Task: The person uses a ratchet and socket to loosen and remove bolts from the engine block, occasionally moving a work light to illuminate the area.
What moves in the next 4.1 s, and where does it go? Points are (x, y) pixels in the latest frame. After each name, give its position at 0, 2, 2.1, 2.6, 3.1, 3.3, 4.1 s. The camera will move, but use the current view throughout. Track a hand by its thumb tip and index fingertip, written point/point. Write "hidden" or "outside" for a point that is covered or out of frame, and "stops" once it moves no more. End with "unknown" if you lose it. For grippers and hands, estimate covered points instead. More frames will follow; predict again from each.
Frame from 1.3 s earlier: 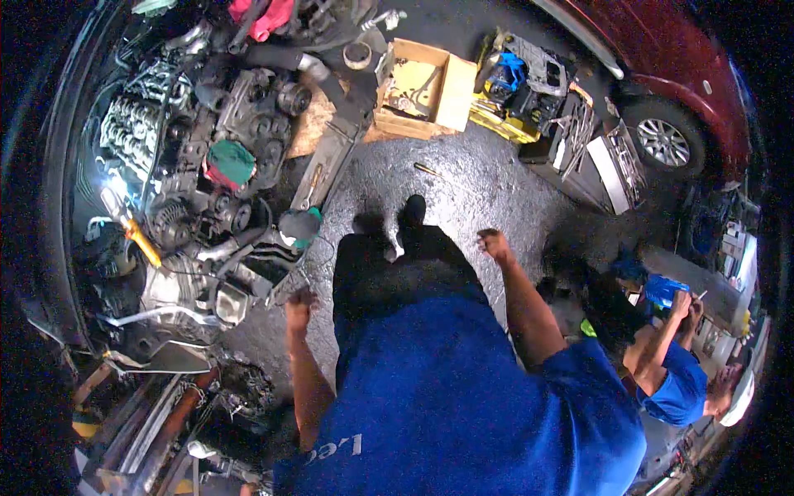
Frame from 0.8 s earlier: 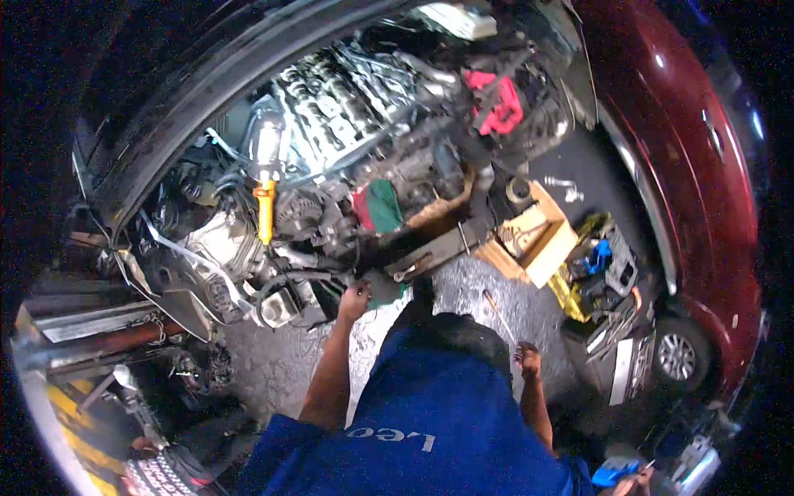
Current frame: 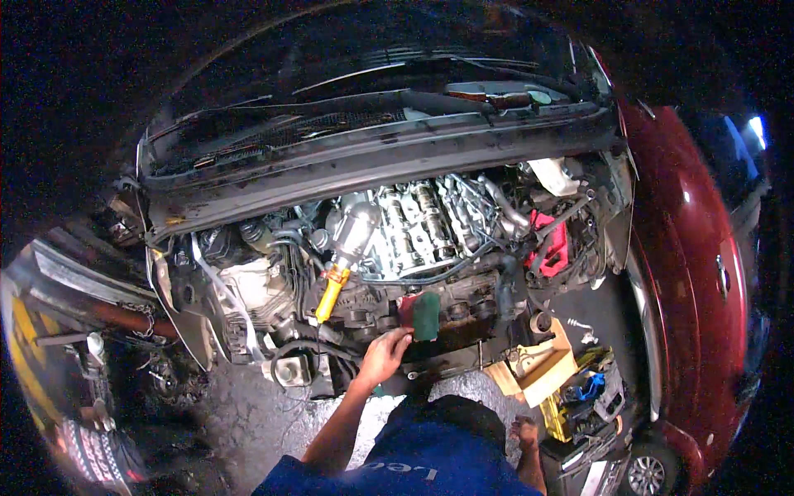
left hand: (409, 338)/(409, 332) (280, 123)/(285, 109) (311, 135)/(311, 115) (468, 385)/(475, 371) (455, 393)/(444, 396) (429, 445)/(421, 446) (474, 473)/(473, 469)
right hand: (519, 418)/(517, 415) (517, 437)/(521, 433) (524, 439)/(528, 434) (513, 456)/(511, 454) outside outside outside

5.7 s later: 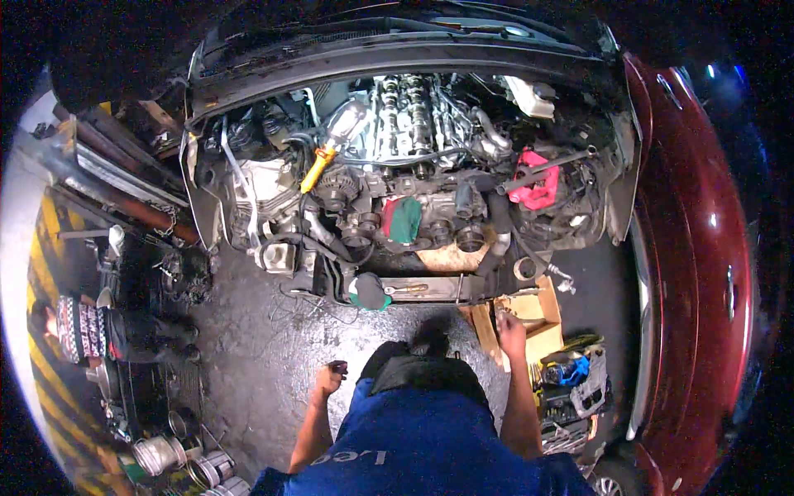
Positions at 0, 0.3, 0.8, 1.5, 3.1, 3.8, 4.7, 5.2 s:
ratchet wrench with yellow handle: (407, 289) (407, 289) (407, 289) (407, 289) (407, 289) (407, 289) (398, 293) (408, 310)
left hand: (342, 365)/(344, 365) (325, 334)/(326, 333) (265, 192)/(267, 187) (246, 64)/(233, 66) (286, 170)/(289, 194) (299, 195)/(298, 214) (387, 294)/(385, 295) (412, 321)/(409, 318)
right hand: (498, 317)/(498, 320) (477, 218)/(473, 215) (354, 85)/(354, 82) (357, 25)/(360, 20) (423, 214)/(423, 214) (455, 374)/(459, 373) (455, 385)/(456, 390) (445, 367)/(454, 356)

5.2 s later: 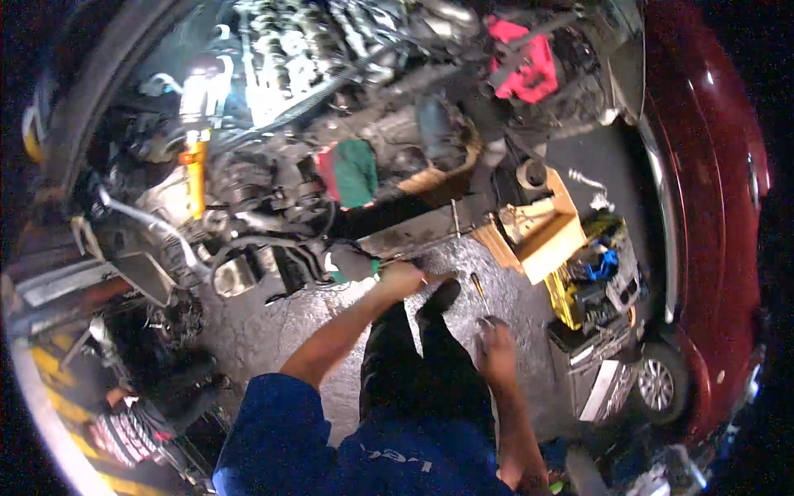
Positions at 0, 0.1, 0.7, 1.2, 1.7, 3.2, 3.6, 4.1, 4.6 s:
ratchet wrench with yellow handle: (404, 272) (425, 307) (386, 291) (292, 275) (289, 182) (285, 104) (316, 72) (322, 69) (329, 77)
short metal socket: hidden hidden hidden (272, 285) (246, 159) hidden hidden hidden hidden
left hand: (415, 285)/(410, 281) (429, 318)/(426, 311) (287, 268)/(318, 281) (257, 259)/(269, 275) (238, 151)/(251, 171) (237, 94)/(255, 92) (259, 82)/(270, 75) (249, 73)/(271, 73) (269, 75)/(292, 78)
right hand: (477, 338)/(484, 322) (451, 328)/(453, 308) (370, 284)/(363, 269) (272, 278)/(297, 282) (265, 197)/(282, 172) (275, 64)/(307, 70) (313, 20)/(338, 28) (314, 31)/(337, 29) (323, 38)/(342, 36)

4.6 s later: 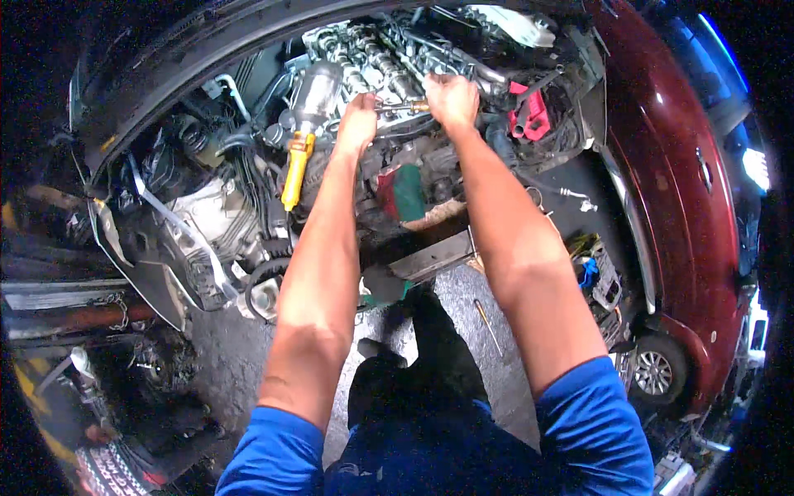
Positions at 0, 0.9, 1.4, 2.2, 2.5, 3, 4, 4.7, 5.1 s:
ratchet wrench with yellow handle: (413, 107) (399, 134) (420, 96) (481, 93) (463, 111) (477, 101) (483, 94) (476, 84) (469, 81)
short metal socket: hidden hidden (376, 96) (443, 92) (432, 93) hidden hidden (442, 94) (438, 95)
left hand: (370, 93)/(380, 102) (367, 102)/(373, 105) (379, 98)/(375, 82) (450, 98)/(444, 84) (437, 102)/(434, 87) (455, 75)/(454, 85) (450, 77)/(452, 83) (448, 99)/(443, 89) (451, 98)/(443, 91)
right hand: (430, 76)/(435, 78) (402, 143)/(411, 134) (437, 102)/(434, 88) (496, 99)/(492, 91) (478, 113)/(474, 103) (522, 79)/(511, 91) (510, 75)/(513, 87) (495, 83)/(491, 72) (486, 83)/(480, 73)

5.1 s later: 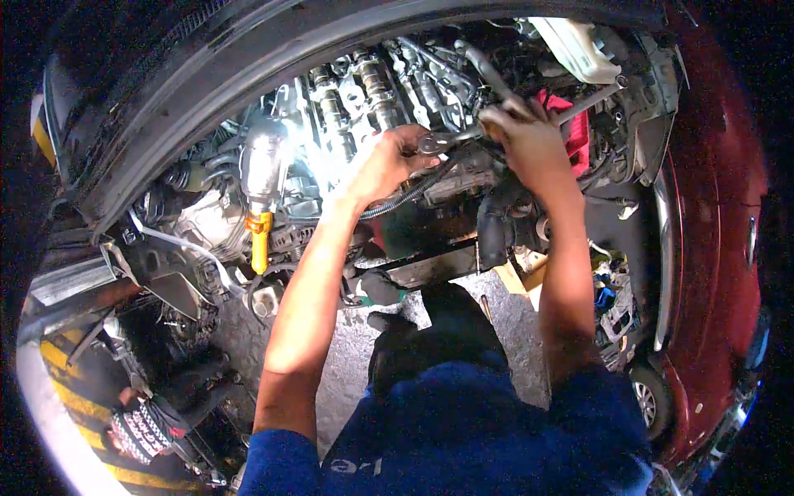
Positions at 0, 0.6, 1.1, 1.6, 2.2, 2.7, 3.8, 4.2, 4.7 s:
ratchet wrench with yellow handle: (471, 133) (439, 151) (480, 141) (417, 279) (443, 306) (447, 309) (512, 255) (526, 274) (518, 299)
short metal socket: (423, 155) (425, 139) (426, 124) (360, 283) (411, 311) (413, 313) (115, 157) (106, 124) hidden
left hand: (438, 163)/(433, 146) (367, 153)/(365, 130) (300, 262)/(302, 256) (365, 303)/(348, 273) (412, 322)/(412, 281) (412, 325)/(415, 286) (125, 177)/(108, 155) (98, 141)/(105, 109) (245, 229)/(242, 214)
right hand: (496, 137)/(491, 118) (460, 174)/(458, 142) (492, 162)/(496, 140) (432, 297)/(423, 268) (427, 310)/(421, 295) (432, 314)/(428, 299) (524, 232)/(503, 225) (529, 256)/(515, 246) (513, 284)/(496, 274)

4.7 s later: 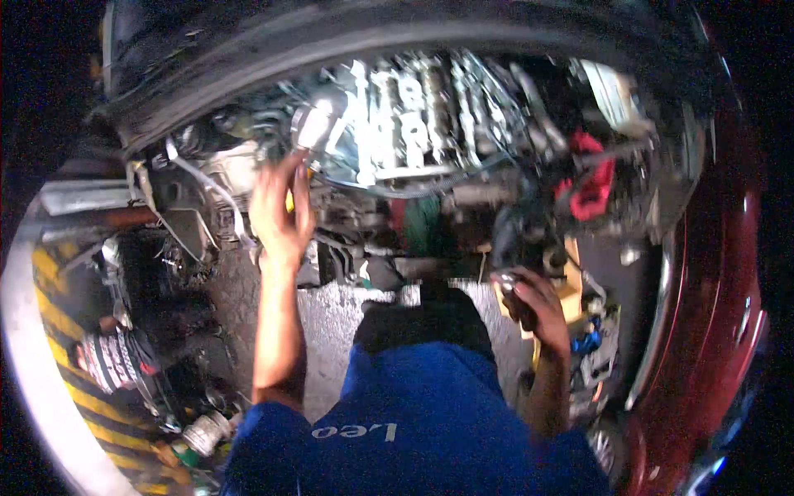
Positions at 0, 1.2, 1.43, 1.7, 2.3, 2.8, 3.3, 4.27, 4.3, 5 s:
ratchet wrench with yellow handle: (517, 301) (479, 306) (443, 312) (430, 359) (392, 407) (503, 207) (502, 166) (514, 147) (515, 150) (513, 162)
slim metal socket extension bar: (481, 267) (479, 290) (387, 335) (406, 342) (367, 366) (460, 155) (468, 145) hidden hidden hidden
left hand: (296, 172)/(298, 157) (328, 356)/(325, 346) (379, 329)/(387, 312) (393, 346)/(398, 332) (374, 372)/(356, 363) (437, 135)/(469, 171) (475, 119)/(478, 141) (483, 118)/(491, 126) (476, 116)/(484, 126) (475, 131)/(483, 136)
right hand: (516, 286)/(503, 275) (480, 283)/(487, 286) (440, 303)/(441, 306) (418, 347)/(414, 335) (391, 384)/(370, 370) (498, 234)/(508, 199) (502, 179)/(506, 155) (534, 166)/(546, 164) (530, 163)/(542, 160) (531, 180)/(522, 158)

